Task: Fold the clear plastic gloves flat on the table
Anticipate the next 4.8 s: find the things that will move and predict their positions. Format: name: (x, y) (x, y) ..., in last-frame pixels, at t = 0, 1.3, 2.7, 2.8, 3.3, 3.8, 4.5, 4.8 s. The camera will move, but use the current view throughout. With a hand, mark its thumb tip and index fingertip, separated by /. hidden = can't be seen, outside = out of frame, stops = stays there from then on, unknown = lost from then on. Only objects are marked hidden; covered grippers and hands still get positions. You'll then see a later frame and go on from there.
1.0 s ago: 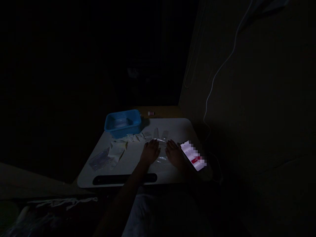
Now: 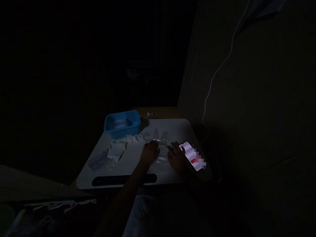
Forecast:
clear plastic glove: (161, 147) (156, 149) (158, 154) (158, 154) (160, 156) (161, 157) (160, 158) (160, 160)
left hand: (159, 149)/(159, 143) (137, 142)/(144, 139) (148, 175)/(150, 174) (149, 174)/(151, 174) (152, 175)/(154, 164) (153, 170)/(157, 159) (155, 175)/(159, 162) (155, 176)/(158, 162)
right hand: (169, 154)/(167, 148) (169, 155)/(165, 150) (173, 174)/(168, 165) (173, 169)/(167, 163) (172, 166)/(170, 167) (173, 162)/(176, 149) (169, 159)/(168, 149) (167, 165)/(163, 154)

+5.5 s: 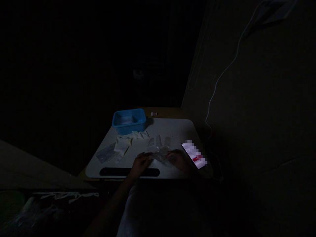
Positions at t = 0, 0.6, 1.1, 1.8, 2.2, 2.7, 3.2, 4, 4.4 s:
clear plastic glove: (160, 151) (160, 147) (160, 148) (159, 147) stops
left hand: (152, 158)/(154, 158) (151, 156)/(147, 147) (149, 157)/(147, 148) (148, 158)/(151, 151) (154, 160)/(156, 151) (155, 159)/(153, 150) (156, 162)/(158, 152) (150, 159)/(150, 150) (150, 159)/(148, 149)
right hand: (169, 159)/(166, 159) (169, 150)/(168, 154) (173, 151)/(171, 145) (172, 150)/(171, 144) (172, 151)/(170, 145) (173, 153)/(171, 145) (172, 150)/(170, 146) (174, 150)/(172, 145) (154, 163)/(151, 152)

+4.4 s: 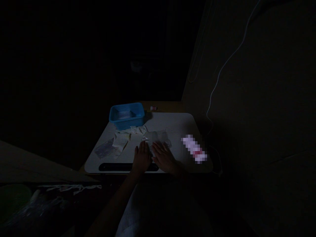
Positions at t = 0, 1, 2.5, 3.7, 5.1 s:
left hand: (149, 153)/(147, 144) (150, 153)/(146, 143) (155, 143)/(151, 135) (158, 146)/(151, 137) (158, 146)/(151, 137)
right hand: (153, 158)/(150, 147) (163, 146)/(162, 137) (160, 144)/(161, 136) (165, 150)/(167, 141) (165, 142)/(165, 134)

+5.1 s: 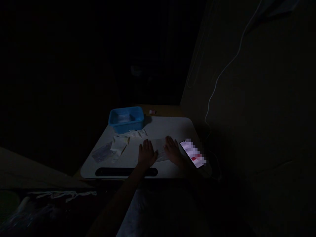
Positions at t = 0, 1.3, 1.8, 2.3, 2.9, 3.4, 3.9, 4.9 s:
left hand: (157, 150)/(150, 141) (155, 151)/(149, 142) (156, 150)/(150, 141) (152, 148)/(147, 140) (165, 151)/(163, 143) (153, 149)/(150, 141) stops
right hand: (164, 146)/(165, 138) (155, 151)/(156, 143) (162, 149)/(165, 141) (164, 148)/(166, 141) (164, 148)/(166, 141) (165, 148)/(166, 141) (158, 150)/(158, 139) (166, 147)/(167, 140)

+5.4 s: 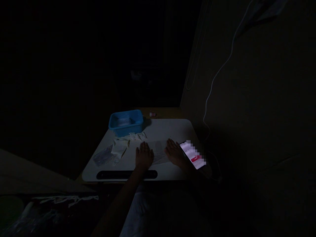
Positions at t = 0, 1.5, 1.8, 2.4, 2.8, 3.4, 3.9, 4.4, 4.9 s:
right hand: (166, 149)/(166, 142) (167, 147)/(168, 140) (159, 152)/(159, 141) (159, 151)/(160, 143) (166, 149)/(166, 142) (165, 149)/(166, 142) (165, 149)/(166, 142) (165, 149)/(166, 142) (158, 152)/(159, 141)

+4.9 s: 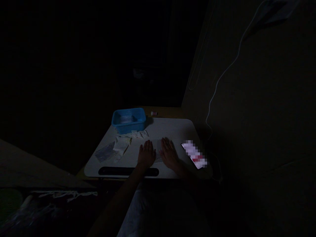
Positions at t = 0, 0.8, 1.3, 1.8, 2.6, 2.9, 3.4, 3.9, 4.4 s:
left hand: (154, 150)/(151, 142) (154, 150)/(151, 142) (151, 149)/(146, 142) (169, 151)/(167, 143) unknown
right hand: (160, 151)/(160, 140) (164, 149)/(166, 142) (167, 148)/(168, 141) (167, 148)/(168, 141) (168, 147)/(169, 141) (165, 148)/(166, 140) (157, 151)/(158, 142) (167, 149)/(167, 142) (167, 148)/(167, 141)

